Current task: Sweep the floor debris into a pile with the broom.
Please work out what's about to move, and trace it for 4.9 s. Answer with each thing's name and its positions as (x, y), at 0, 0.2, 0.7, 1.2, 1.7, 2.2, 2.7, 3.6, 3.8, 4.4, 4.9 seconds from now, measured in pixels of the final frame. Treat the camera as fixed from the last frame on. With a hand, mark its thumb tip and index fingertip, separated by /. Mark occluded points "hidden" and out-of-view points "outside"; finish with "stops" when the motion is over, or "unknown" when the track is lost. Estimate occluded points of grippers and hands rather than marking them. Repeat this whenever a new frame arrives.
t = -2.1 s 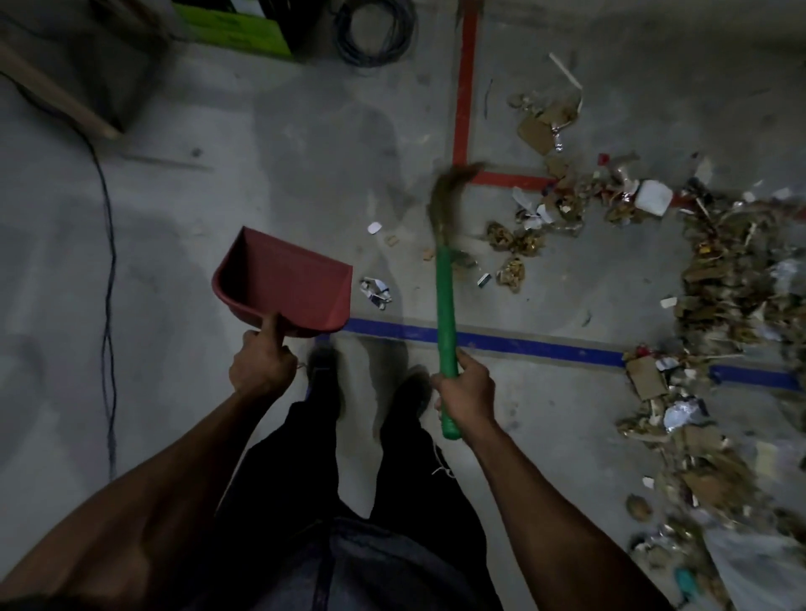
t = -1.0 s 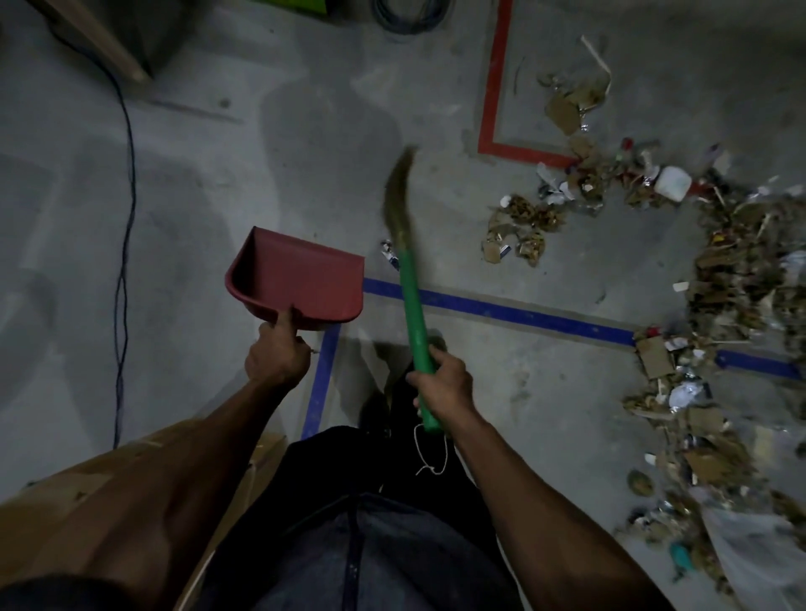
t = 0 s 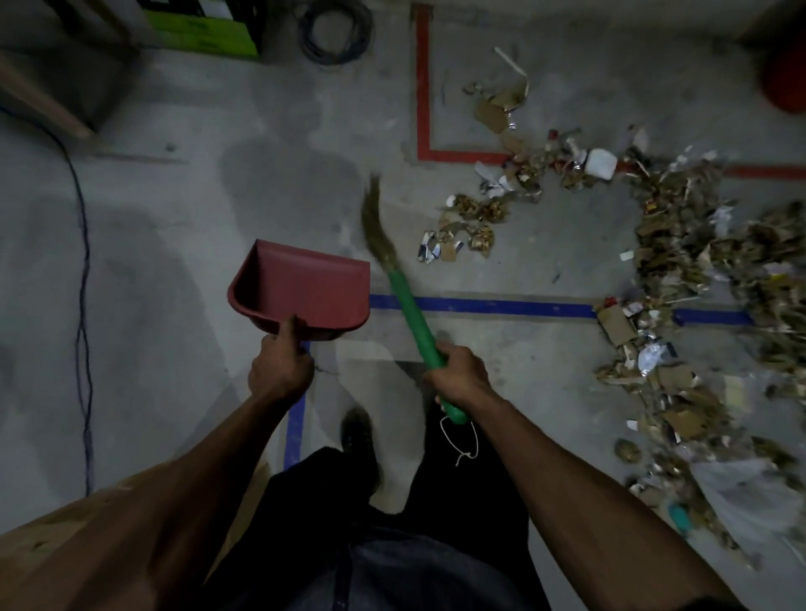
red plastic dustpan: (301, 290) (343, 274) (442, 227) (461, 215) (438, 265) (432, 299) (461, 241) (450, 17) outside outside outside
green-handled broom: (407, 302) (441, 288) (579, 208) (585, 241) (587, 277) (538, 305) (627, 235) (531, 12) outside (605, 37) (543, 28)
cardboard and paper debris: (686, 296) (686, 296) (740, 212) outside (794, 279) (804, 307) outside (737, 42) (716, 19) (726, 51) (745, 45)
left hand: (296, 353)/(299, 320) (338, 332)/(336, 304) (443, 280)/(434, 253) (463, 274)/(456, 247) (437, 328)/(432, 300) (429, 362)/(426, 332) (461, 299)/(455, 271) (450, 61)/(446, 44) (443, 37)/(442, 21) (468, 19)/(471, 5) (479, 14)/outside
right hand: (422, 376)/(427, 354) (464, 356)/(462, 340) (574, 274)/(572, 272) (576, 303)/(582, 282) (585, 344)/(584, 340) (542, 382)/(544, 362) (617, 294)/(618, 282) (532, 62)/(532, 61) (512, 46)/(510, 48) (565, 71)/(573, 77) (524, 66)/(529, 73)

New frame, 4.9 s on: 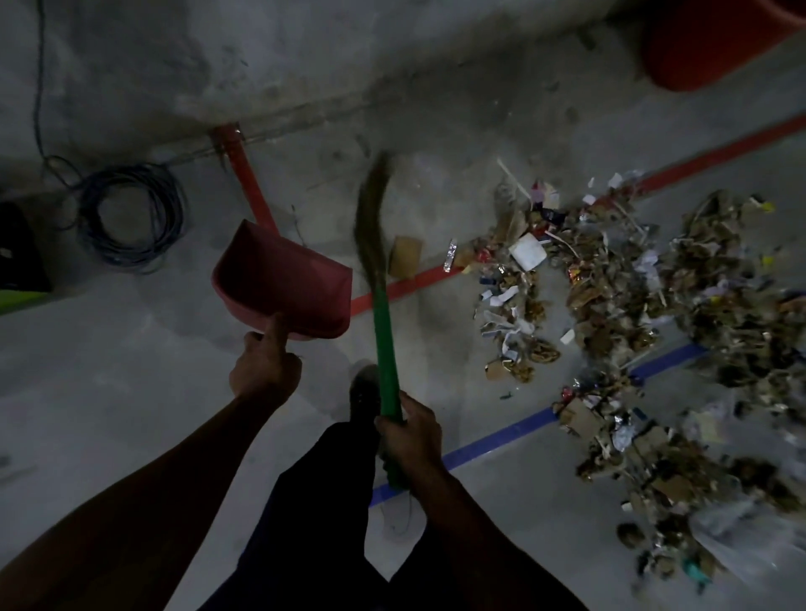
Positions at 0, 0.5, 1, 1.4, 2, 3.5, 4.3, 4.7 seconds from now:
red plastic dustpan: (282, 283) (311, 279) (351, 266) (397, 257) (484, 215) (620, 207) (469, 192) (455, 212)
green-handled broom: (382, 315) (491, 304) (479, 296) (564, 290) (607, 266) (794, 353) (514, 285) (528, 334)
cardboard and paper debris: (649, 346) (653, 355) (698, 357) (697, 344) (792, 328) outside outside outside
left hand: (288, 359)/(284, 315) (308, 351)/(309, 303) (335, 341)/(340, 288) (374, 323)/(383, 272) (456, 273)/(462, 234) (578, 247)/(592, 213) (427, 226)/(422, 210) (401, 245)/(419, 213)
right hand: (378, 418)/(389, 387) (464, 388)/(480, 374) (453, 372)/(472, 358) (528, 346)/(531, 348) (569, 326)/(572, 326) (740, 385)/(727, 385) (455, 374)/(475, 356) (492, 403)/(501, 395)

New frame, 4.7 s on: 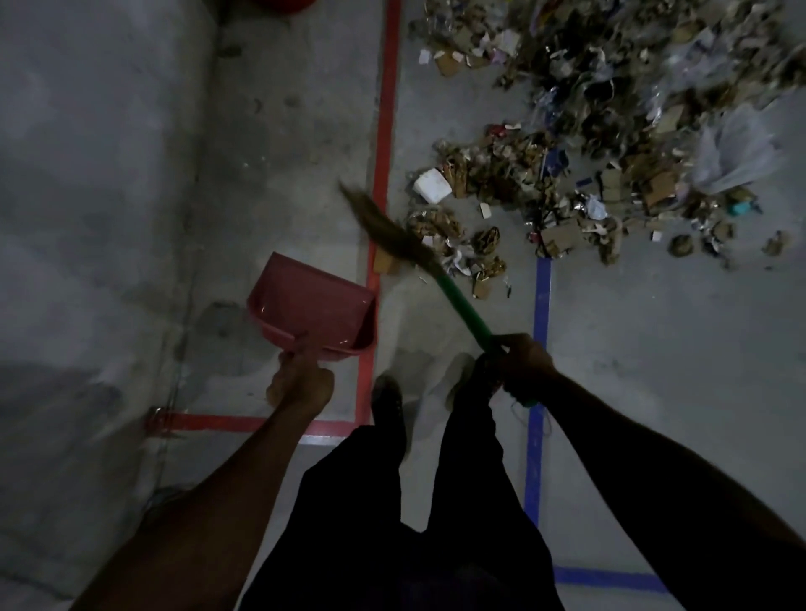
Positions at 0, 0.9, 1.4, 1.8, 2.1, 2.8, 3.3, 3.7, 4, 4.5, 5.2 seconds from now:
red plastic dustpan: (314, 307) (390, 267) (482, 222) (493, 203) (467, 206) (267, 176) (238, 151) (216, 145) (223, 123) (233, 37) outside
green-handled broom: (451, 290) (515, 258) (606, 149) (650, 120) (622, 135) (328, 150) (378, 96) (280, 109) (358, 78) (341, 24) outside
cardboard and paper debris: (604, 113) (670, 109) (708, 74) (741, 43) (605, 121) (605, 121) (605, 121) (605, 121) (605, 121) (605, 121) outside
left hand: (318, 372)/(299, 337) (390, 325)/(383, 283) (484, 275)/(463, 240) (500, 264)/(477, 226) (475, 268)/(452, 230) (278, 222)/(266, 212) (244, 196)/(231, 177) (223, 193)/(210, 164) (227, 174)/(212, 147) (233, 89)/(218, 62) outside
right hand: (491, 355)/(489, 339) (551, 321)/(551, 305) (636, 211)/(635, 213) (660, 188)/(660, 182) (642, 214)/(643, 199) (402, 231)/(385, 209) (391, 183)/(408, 159) (316, 174)/(316, 157) (372, 148)/(391, 141) (358, 109)/(372, 94) (449, 2)/(462, 13)

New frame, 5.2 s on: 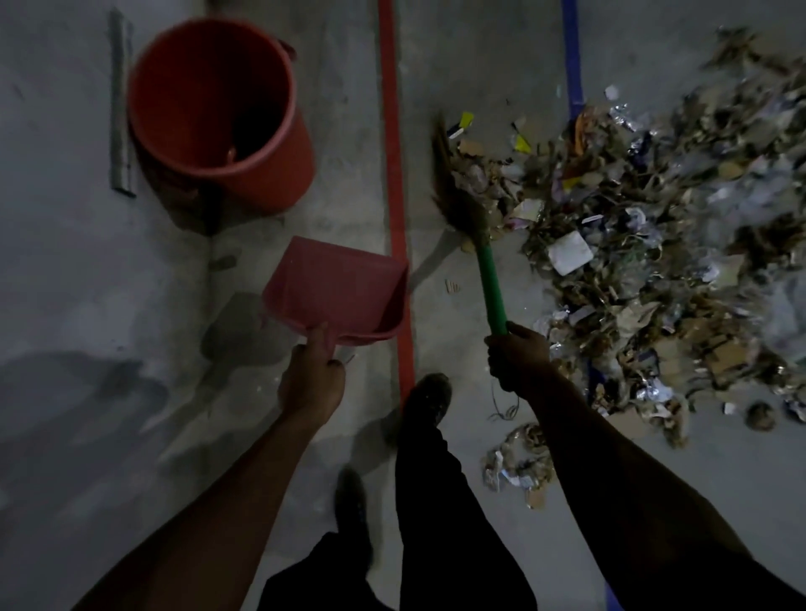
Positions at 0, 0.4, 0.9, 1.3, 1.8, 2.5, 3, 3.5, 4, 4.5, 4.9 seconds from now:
red plastic dustpan: (336, 292) (337, 248) (372, 222) (409, 208) (433, 213) (445, 268) (403, 403) (571, 492) (709, 416) (776, 378) (748, 357)
green-handled broom: (485, 258) (434, 253) (515, 208) (563, 202) (631, 226) (661, 361) outside outside outside outside (628, 506)
cardboard and paper debris: (661, 246) (682, 211) (688, 191) (723, 192) (761, 197) outside (686, 227) (686, 227) (686, 227) (686, 227) outside
left hand: (329, 358)/(319, 316) (322, 319)/(320, 273) (356, 288)/(355, 246) (388, 273)/(390, 232) (413, 276)/(415, 238) (404, 333)/(417, 289) (353, 447)/(372, 410) (493, 533)/(516, 489) (628, 430)/(659, 406) (700, 364)/(731, 358) (677, 338)/(706, 339)
right hand: (489, 346)/(502, 331) (433, 348)/(455, 320) (502, 284)/(511, 277) (538, 274)/(552, 272) (600, 287)/(600, 290) (607, 440)/(616, 430) outside outside outside (563, 610)/outside (551, 486)/(546, 494)

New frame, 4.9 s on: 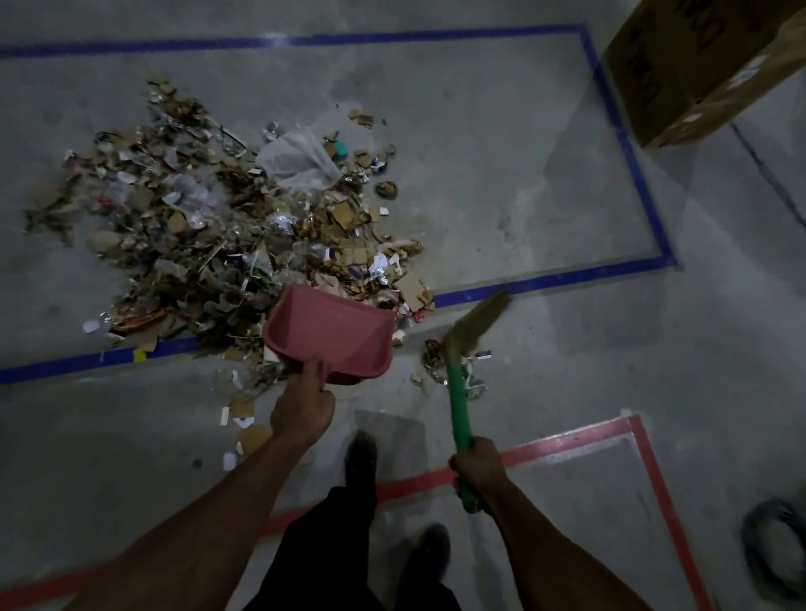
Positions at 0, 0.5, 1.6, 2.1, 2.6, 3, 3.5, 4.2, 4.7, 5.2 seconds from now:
red plastic dustpan: (330, 334) (338, 350) (289, 370) (272, 390) (272, 465) (268, 533) (201, 457) (142, 433) (125, 427) (83, 460)
green-handled broom: (457, 391) (493, 407) (390, 350) (349, 348) (408, 486) (460, 580) (331, 478) (310, 497) (248, 465) (256, 452)
cardboard and paper debris: (239, 233) (250, 245) (277, 250) (248, 257) (233, 239) stops
left hand: (321, 393)/(320, 359) (326, 408)/(328, 374) (280, 429)/(281, 405) (266, 449)/(265, 422) (269, 536)/(265, 491) (263, 605)/(258, 561) (176, 525)/(184, 487) (131, 499)/(123, 500) (136, 514)/(132, 512) (102, 532)/(96, 530)
right hand: (454, 465)/(462, 457) (481, 502)/(487, 493) (366, 418)/(383, 410) (351, 430)/(365, 408) (419, 579)/(422, 552) outside (300, 554)/(308, 544) (261, 594)/(298, 553) (217, 554)/(241, 513) (244, 585)/(251, 582)

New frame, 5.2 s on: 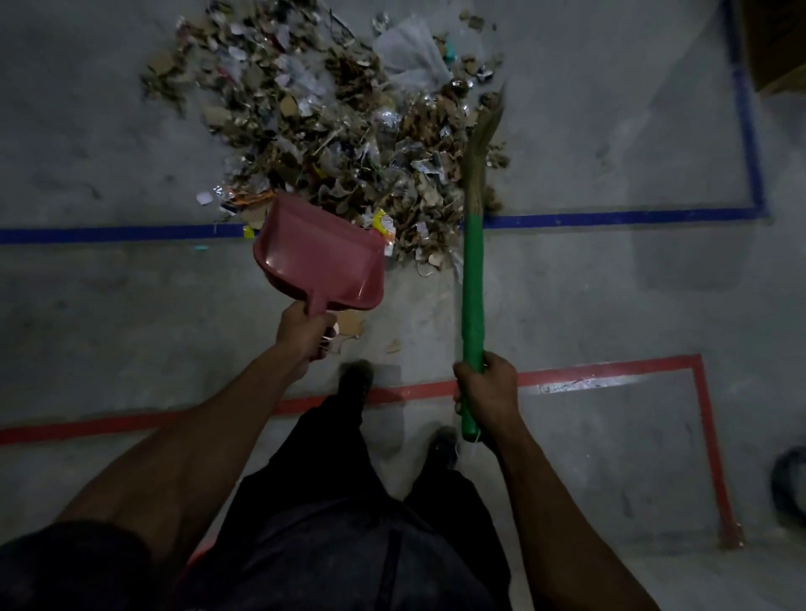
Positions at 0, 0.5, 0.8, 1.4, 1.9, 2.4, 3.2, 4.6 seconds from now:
red plastic dustpan: (320, 254) (321, 375) (320, 438) (333, 450) (338, 460) (357, 467) (329, 462) outside
green-handled broom: (474, 265) (441, 323) (442, 402) (447, 326) (496, 421) (507, 365) (441, 336) outside
cardboard and paper debris: (346, 132) (346, 132) (346, 132) (438, 217) (440, 229) (450, 245) (419, 199) (350, 114)
left hand: (331, 318)/(328, 315) (354, 425)/(356, 427) (367, 484)/(361, 482) (384, 488)/(380, 486) (388, 494)/(380, 493) (405, 503)/(397, 499) (379, 500)/(375, 499) outside
right hand: (458, 368)/(461, 369) (498, 417)/(493, 401) (526, 448)/(515, 436) (511, 372)/(510, 362) (598, 458)/(580, 430) (583, 424)/(573, 407) (493, 386)/(494, 378) outside

